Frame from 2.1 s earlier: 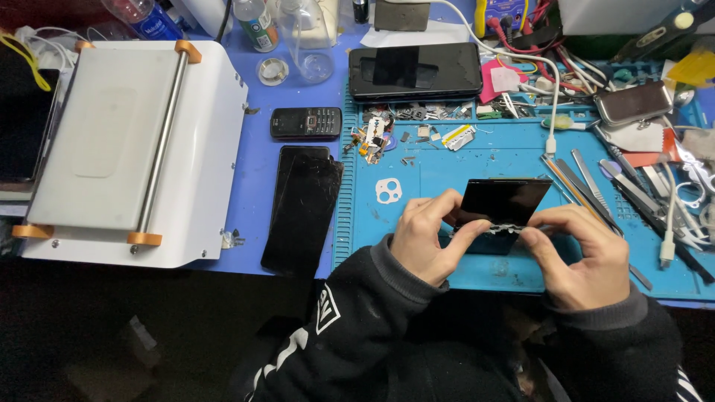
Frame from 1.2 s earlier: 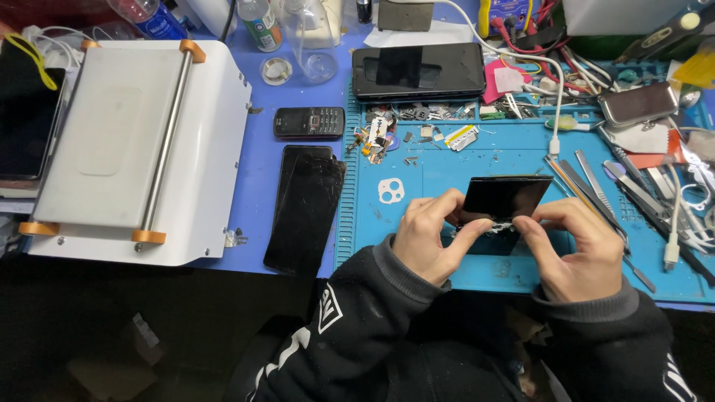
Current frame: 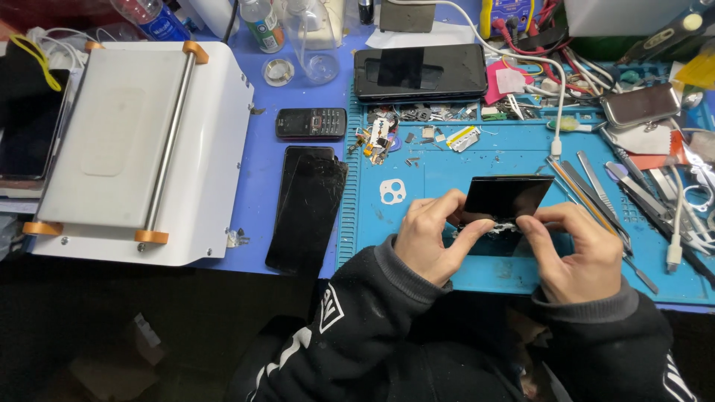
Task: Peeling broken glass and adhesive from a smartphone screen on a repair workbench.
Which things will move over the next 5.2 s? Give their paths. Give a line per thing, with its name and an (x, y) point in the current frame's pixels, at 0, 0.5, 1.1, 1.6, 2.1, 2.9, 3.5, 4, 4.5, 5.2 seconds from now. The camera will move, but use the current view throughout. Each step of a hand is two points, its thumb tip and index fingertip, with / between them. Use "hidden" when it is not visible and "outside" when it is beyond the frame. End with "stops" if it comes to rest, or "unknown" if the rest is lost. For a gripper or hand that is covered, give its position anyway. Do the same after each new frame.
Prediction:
right hand: (524, 221)/(533, 217) (529, 230)/(535, 224) (526, 236)/(533, 225) (523, 241)/(531, 228) (522, 237)/(530, 229) (522, 242)/(527, 230) (520, 237)/(525, 226) (524, 228)/(529, 224) (526, 226)/(527, 223) (523, 230)/(523, 225)

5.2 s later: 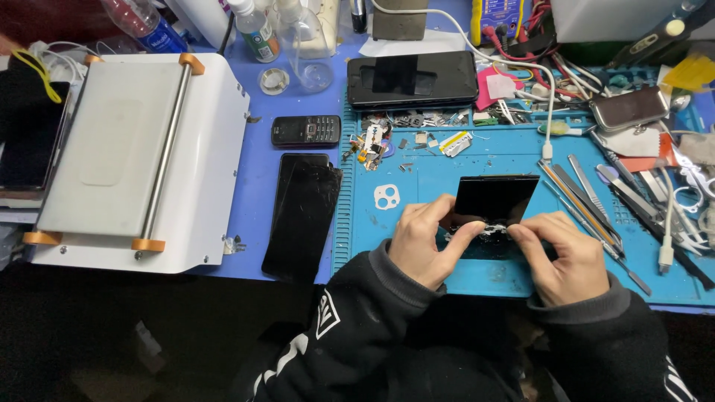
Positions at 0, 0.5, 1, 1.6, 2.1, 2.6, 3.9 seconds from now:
right hand: (518, 233)/(517, 228) (520, 242)/(519, 238) (510, 252)/(515, 235) (510, 249)/(514, 230) (513, 249)/(515, 234) (510, 253)/(515, 237) (513, 234)/(518, 227)

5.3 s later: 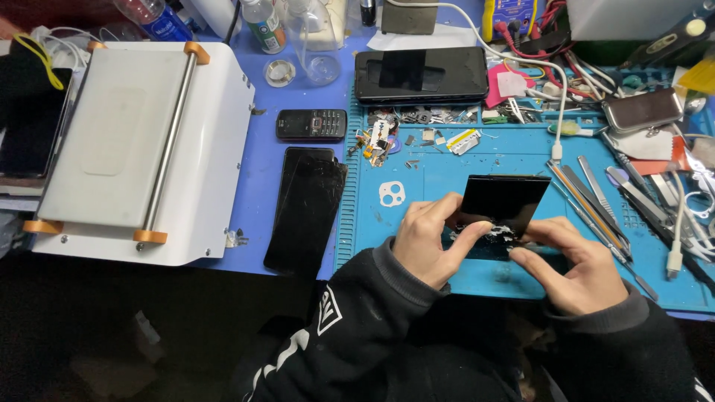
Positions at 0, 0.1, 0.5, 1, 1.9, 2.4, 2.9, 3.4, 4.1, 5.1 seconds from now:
right hand: (517, 257)/(516, 230) (521, 245)/(521, 233) (519, 253)/(515, 230) (519, 253)/(519, 235) (517, 232)/(523, 225) (517, 222)/(523, 226) (525, 228)/(522, 222) (502, 238)/(506, 219) (506, 235)/(507, 215) (497, 235)/(500, 211)

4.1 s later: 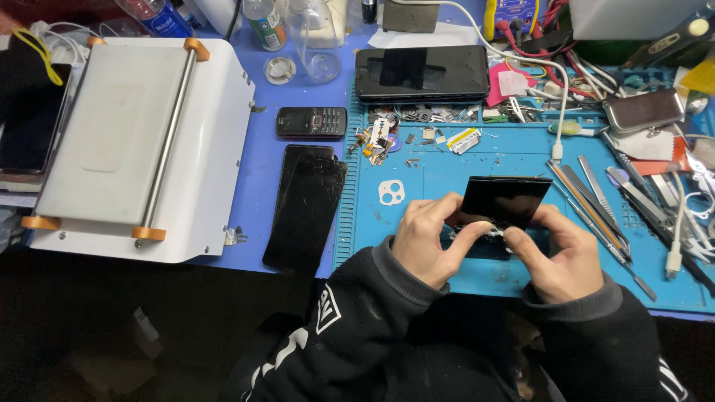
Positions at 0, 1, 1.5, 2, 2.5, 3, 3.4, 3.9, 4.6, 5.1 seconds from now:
right hand: (508, 235)/(509, 215) (499, 234)/(502, 210) (498, 234)/(502, 212) (499, 224)/(503, 209) (506, 223)/(504, 203) (502, 240)/(506, 213) (506, 233)/(511, 215) (515, 215)/(527, 217) (509, 227)/(510, 211) (512, 226)/(521, 219)

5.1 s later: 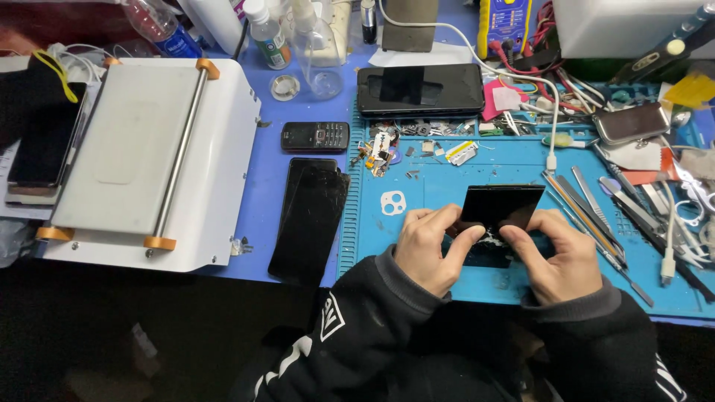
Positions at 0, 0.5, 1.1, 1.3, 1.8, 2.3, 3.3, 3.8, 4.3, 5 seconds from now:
right hand: (508, 235)/(516, 228) (510, 237)/(513, 230) (506, 235)/(515, 227) (504, 241)/(512, 230) (512, 235)/(523, 234) (511, 237)/(520, 236) (514, 254)/(514, 236) stops

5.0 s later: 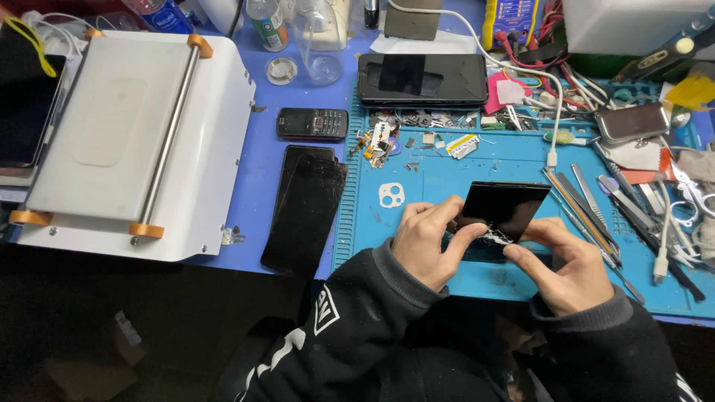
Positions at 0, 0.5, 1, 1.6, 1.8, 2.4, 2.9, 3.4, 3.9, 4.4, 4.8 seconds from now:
right hand: (509, 254)/(512, 232) (511, 256)/(508, 231) (490, 236)/(499, 202) (488, 233)/(501, 195) (491, 236)/(498, 202) (492, 239)/(502, 209) (491, 238)/(501, 203) (492, 237)/(501, 209) (493, 232)/(505, 203) (496, 229)/(498, 208) (482, 246)/(495, 204)

